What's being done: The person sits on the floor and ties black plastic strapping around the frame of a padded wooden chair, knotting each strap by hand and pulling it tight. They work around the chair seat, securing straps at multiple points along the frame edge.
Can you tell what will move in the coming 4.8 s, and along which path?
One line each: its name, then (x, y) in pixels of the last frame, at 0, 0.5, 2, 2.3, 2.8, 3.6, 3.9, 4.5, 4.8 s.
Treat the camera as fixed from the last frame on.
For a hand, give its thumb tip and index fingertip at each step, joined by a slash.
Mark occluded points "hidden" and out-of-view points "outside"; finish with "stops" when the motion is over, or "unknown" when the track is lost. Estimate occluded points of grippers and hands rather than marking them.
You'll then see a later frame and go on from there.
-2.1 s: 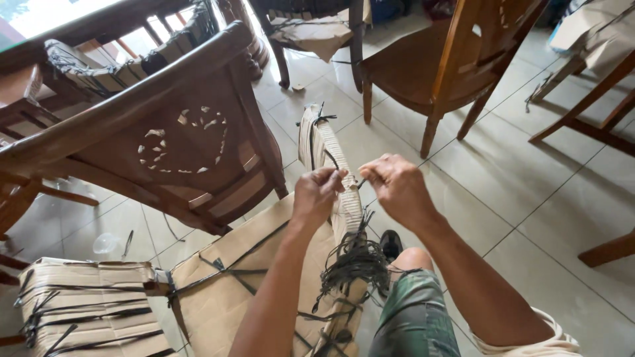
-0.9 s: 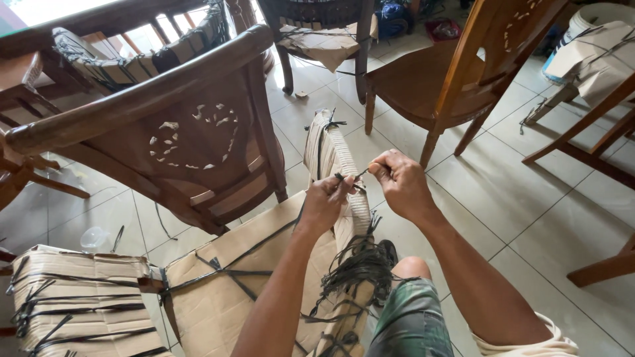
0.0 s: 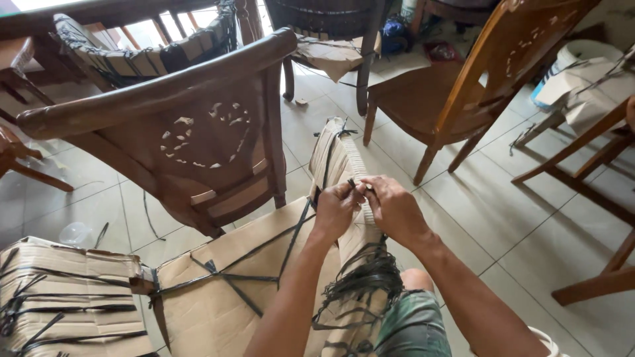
black plastic strap: (359, 186) (353, 195) (350, 197) (356, 194) (361, 193) (368, 194) (378, 193) (385, 186) (380, 186)
left hand: (362, 187)/(367, 190) (357, 192)/(359, 198) (347, 187)/(345, 187) (353, 195)/(350, 192) (357, 198)/(357, 202) (354, 203)/(349, 205) (359, 193)/(366, 195) (380, 194)/(379, 187) (382, 190)/(377, 187)
right hand: (367, 192)/(362, 180) (364, 205)/(359, 195) (363, 205)/(357, 201) (358, 194)/(359, 192) (361, 193)/(362, 190) (388, 187)/(390, 190) (397, 191)/(398, 196) (399, 180)/(399, 188) (386, 178)/(384, 187)

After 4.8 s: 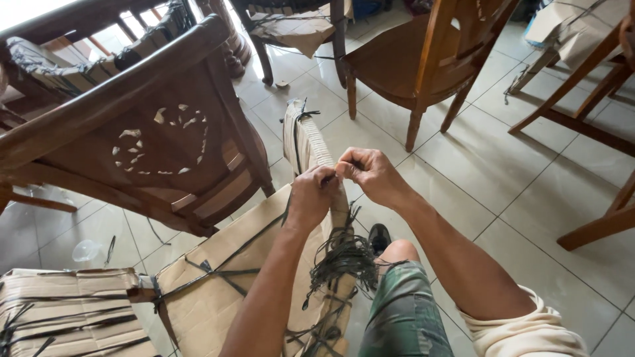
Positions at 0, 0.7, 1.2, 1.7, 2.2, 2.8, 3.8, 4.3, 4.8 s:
black plastic strap: (336, 173) (326, 170) (332, 167) (333, 173) (333, 175) (333, 177) (332, 175) (334, 181) (328, 188)
left hand: (340, 176)/(336, 174) (332, 173)/(335, 173) (332, 175)/(316, 157) (332, 180)/(319, 162) (330, 179)/(318, 160) (329, 178)/(327, 177) (331, 186)/(328, 182) (326, 192)/(322, 185) (317, 195)/(313, 196)
right hand: (339, 165)/(340, 174) (341, 172)/(338, 175) (337, 172)/(339, 173) (338, 171)/(336, 166) (341, 178)/(336, 173) (340, 174)/(339, 174) (337, 177)/(341, 176) (343, 176)/(348, 178) (355, 185)/(356, 179)

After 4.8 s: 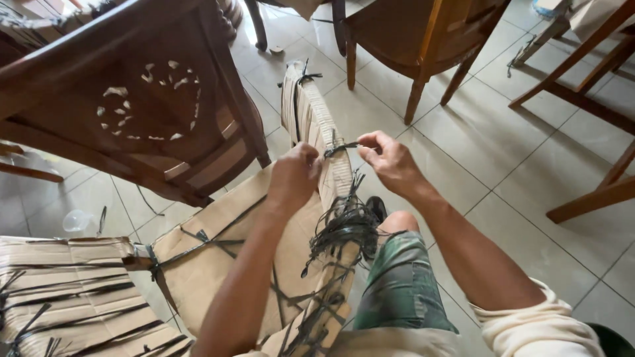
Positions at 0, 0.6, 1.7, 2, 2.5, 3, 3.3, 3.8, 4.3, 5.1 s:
black plastic strap: (332, 152) (320, 156) stops
black plastic strap: hidden (357, 204) (343, 168) (320, 171) (290, 182) (332, 136) (341, 137) (352, 140) (330, 138) (284, 166)
left hand: (320, 158)/(316, 159) (339, 218)/(333, 217) (265, 145)/(266, 152) (276, 150)/(277, 153) (295, 155)/(296, 155) (272, 169)/(276, 185) (228, 157)/(243, 171) (201, 142)/(210, 170) (139, 128)/(153, 147) (276, 146)/(274, 167)
right hand: (361, 148)/(361, 142) (377, 212)/(371, 209) (402, 199)/(395, 207) (369, 189)/(375, 159) (300, 199)/(300, 195) (369, 136)/(365, 149) (440, 118)/(429, 139) (499, 120)/(487, 142) (489, 129)/(480, 146) (276, 202)/(272, 175)

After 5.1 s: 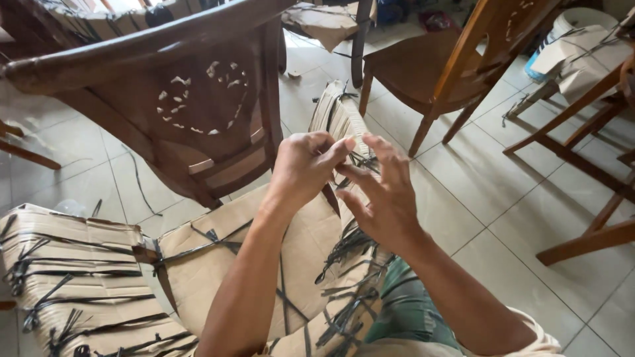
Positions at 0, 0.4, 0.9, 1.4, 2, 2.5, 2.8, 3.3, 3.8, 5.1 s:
black plastic strap: (352, 162) (345, 168) (353, 159) (373, 167) (382, 175) (397, 222) (407, 228) (422, 193) (376, 138) (394, 154)
left hand: (350, 143)/(340, 163) (337, 139)/(323, 164) (321, 126)/(319, 135) (355, 167)/(359, 166) (356, 155)/(351, 161) (372, 182)/(363, 179) (378, 183)/(371, 175) (415, 204)/(405, 201) (326, 117)/(332, 118) (377, 146)/(382, 146)
right hand: (339, 193)/(343, 167) (351, 201)/(360, 191) (387, 178)/(376, 189) (401, 167)/(386, 155) (405, 179)/(400, 168) (408, 259)/(411, 244) (414, 248)/(416, 249) (428, 187)/(430, 198) (411, 153)/(409, 170) (410, 161)/(394, 156)

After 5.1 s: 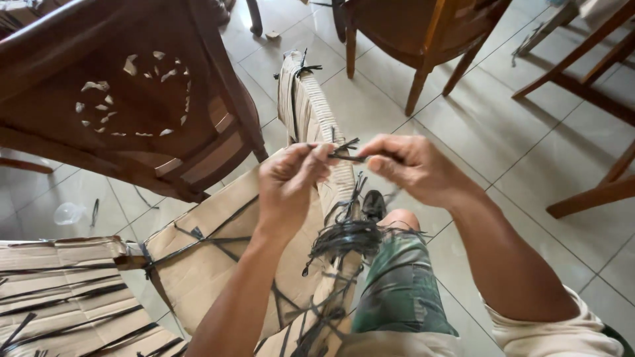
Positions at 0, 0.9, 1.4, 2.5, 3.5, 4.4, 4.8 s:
black plastic strap: (349, 158) (322, 195) (314, 182) (345, 98) (306, 74) (331, 69) (323, 86)
left hand: (324, 152)/(334, 148) (305, 183)/(313, 197) (303, 176)/(309, 178) (295, 81)/(299, 85) (320, 81)/(325, 96) (316, 92)/(320, 96) (312, 93)/(309, 98)
right hand: (368, 165)/(353, 157) (350, 156)/(350, 159) (336, 151)/(331, 151) (366, 66)/(374, 83) (317, 63)/(316, 72) (359, 10)/(362, 30) (350, 53)/(346, 32)

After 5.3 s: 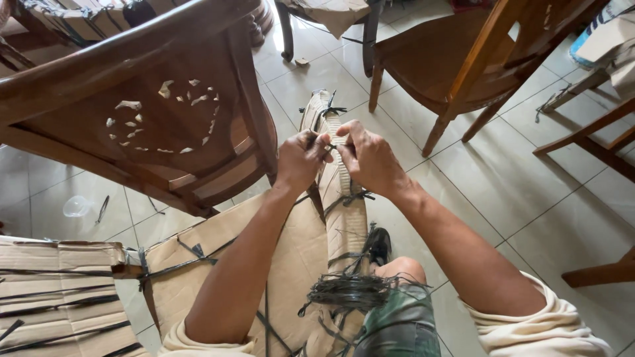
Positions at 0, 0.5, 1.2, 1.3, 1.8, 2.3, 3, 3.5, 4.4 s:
black plastic strap: (332, 147) (325, 156) (336, 142) (336, 142) (338, 147) (352, 149) (356, 127) (342, 122) (338, 124)
left hand: (329, 135)/(330, 142) (319, 132)/(319, 135) (335, 149)/(331, 153) (332, 147)/(330, 150) (313, 154)/(316, 155) (327, 136)/(334, 142) (353, 143)/(351, 139) (350, 139)/(348, 139) (342, 140)/(329, 121)
right hand: (342, 147)/(341, 132) (337, 161)/(331, 156) (340, 141)/(342, 141) (341, 138)/(343, 138) (361, 138)/(363, 139) (387, 151)/(388, 159) (372, 99)/(371, 111) (352, 128)/(343, 125) (345, 130)/(349, 129)

